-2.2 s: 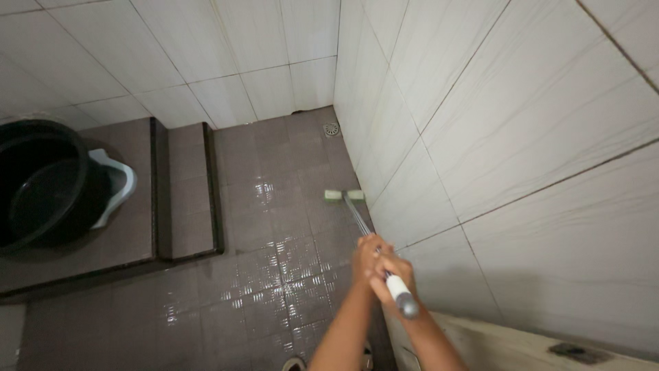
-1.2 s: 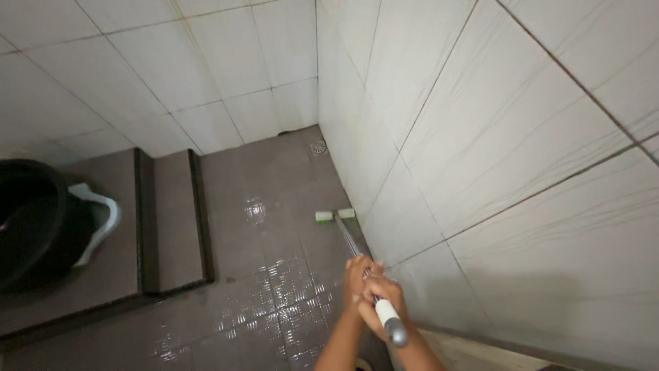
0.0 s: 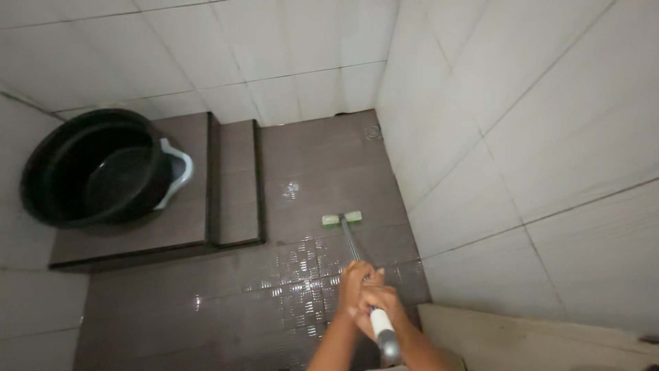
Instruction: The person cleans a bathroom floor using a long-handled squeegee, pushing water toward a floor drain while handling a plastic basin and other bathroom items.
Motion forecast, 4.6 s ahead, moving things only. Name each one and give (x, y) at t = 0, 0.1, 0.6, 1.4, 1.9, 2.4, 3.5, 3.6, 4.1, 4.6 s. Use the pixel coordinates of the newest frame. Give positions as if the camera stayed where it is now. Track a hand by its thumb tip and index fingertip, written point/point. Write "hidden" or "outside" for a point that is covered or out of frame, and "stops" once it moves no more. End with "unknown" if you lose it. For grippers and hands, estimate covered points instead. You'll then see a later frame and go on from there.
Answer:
long-handled floor scrub brush: (354, 251) (346, 241) (330, 249) (292, 241) (273, 266) (262, 259) (261, 202) (259, 189) (262, 184) (258, 149)
left hand: (382, 275)/(370, 281) (369, 258)/(359, 266) (363, 267)/(353, 274) (321, 261)/(316, 264) (310, 282)/(302, 291) (312, 267)/(306, 274) (289, 218)/(282, 222) (288, 207)/(281, 213) (293, 202)/(285, 209) (287, 169)/(282, 171)
right hand: (355, 306)/(370, 309) (344, 293)/(356, 296) (338, 301)/(352, 303) (294, 294)/(306, 297) (278, 324)/(290, 324) (270, 303)/(284, 304) (260, 245)/(269, 244) (253, 229)/(264, 227) (260, 220)/(269, 219) (254, 176)/(260, 178)

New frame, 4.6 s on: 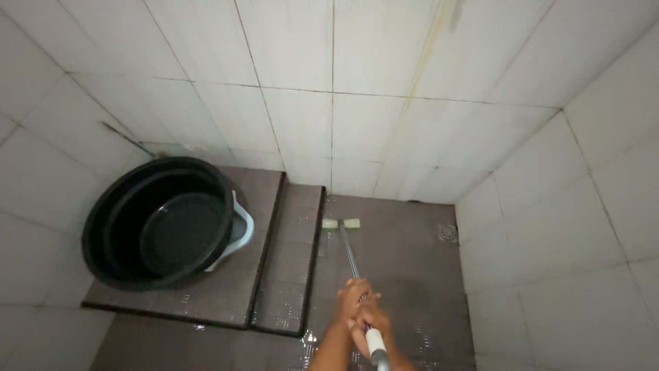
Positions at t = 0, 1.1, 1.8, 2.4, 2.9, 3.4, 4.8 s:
long-handled floor scrub brush: (354, 269) (343, 212) (284, 256) (275, 209) (270, 202) (272, 203) (275, 235)
left hand: (378, 294)/(372, 296) (375, 235)/(365, 238) (321, 272)/(311, 276) (307, 234)/(295, 240) (301, 229)/(286, 233) (306, 228)/(294, 234) (312, 255)/(304, 259)
right hand: (352, 319)/(362, 327) (345, 245)/(354, 253) (281, 304)/(299, 314) (257, 255)/(271, 263) (255, 243)/(266, 250) (258, 248)/(272, 255) (268, 288)/(283, 298)

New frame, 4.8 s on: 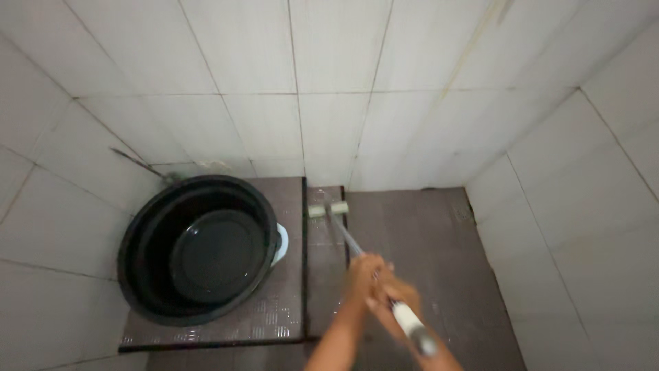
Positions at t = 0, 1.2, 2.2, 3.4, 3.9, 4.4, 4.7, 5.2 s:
long-handled floor scrub brush: (355, 247) outside outside outside (373, 313) (367, 250) (361, 227) (359, 226)
left hand: (387, 263)/(380, 268) outside outside outside (406, 331)/(394, 337) (395, 273)/(381, 278) (385, 251)/(374, 257) (389, 250)/(376, 255)
right hand: (371, 300)/(389, 308) outside outside outside outside (373, 307)/(391, 313) (361, 275)/(376, 280) (360, 268)/(383, 271)

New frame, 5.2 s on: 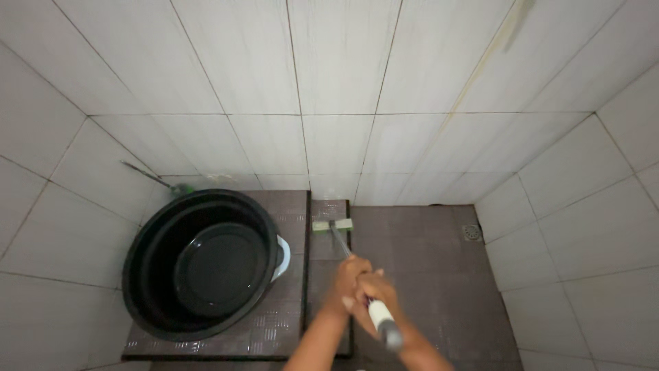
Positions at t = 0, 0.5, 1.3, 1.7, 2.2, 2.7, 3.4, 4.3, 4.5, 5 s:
long-handled floor scrub brush: (345, 250) (338, 223) (344, 250) (338, 247) (346, 285) (360, 367) outside (363, 362) (353, 349) (347, 327)
left hand: (377, 273)/(363, 278) (366, 241)/(355, 246) (372, 271)/(366, 272) (365, 262)/(355, 265) (370, 296)/(359, 299) (382, 363)/(371, 368) outside (387, 369)/(382, 370) (378, 355)/(367, 356) (376, 338)/(364, 342)
right hand: (343, 299)/(365, 302) (335, 259)/(351, 265) (352, 294)/(360, 294) (336, 298)/(345, 299) (344, 351)/(352, 351) outside outside outside outside outside

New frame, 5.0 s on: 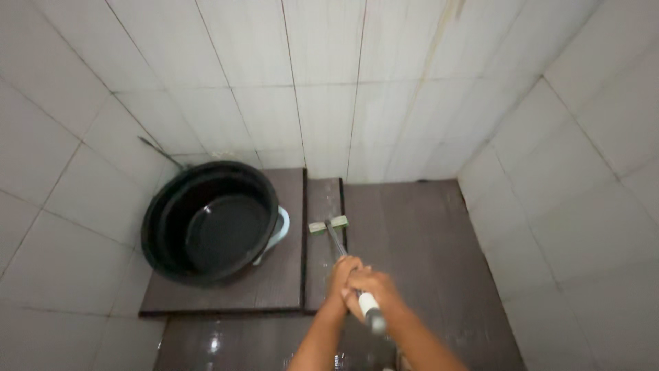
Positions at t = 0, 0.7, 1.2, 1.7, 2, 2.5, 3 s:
long-handled floor scrub brush: (341, 250) (356, 197) (355, 190) (335, 169) (321, 171) (333, 168) (362, 171)
left hand: (367, 270)/(357, 275) (377, 216)/(370, 220) (374, 215)/(369, 216) (349, 196)/(342, 196) (337, 198)/(326, 202) (355, 192)/(345, 196) (391, 185)/(381, 191)
right hand: (346, 291)/(351, 293) (368, 218)/(370, 215) (363, 210)/(368, 211) (327, 189)/(329, 186) (306, 191)/(311, 190) (327, 191)/(329, 188) (371, 175)/(375, 182)

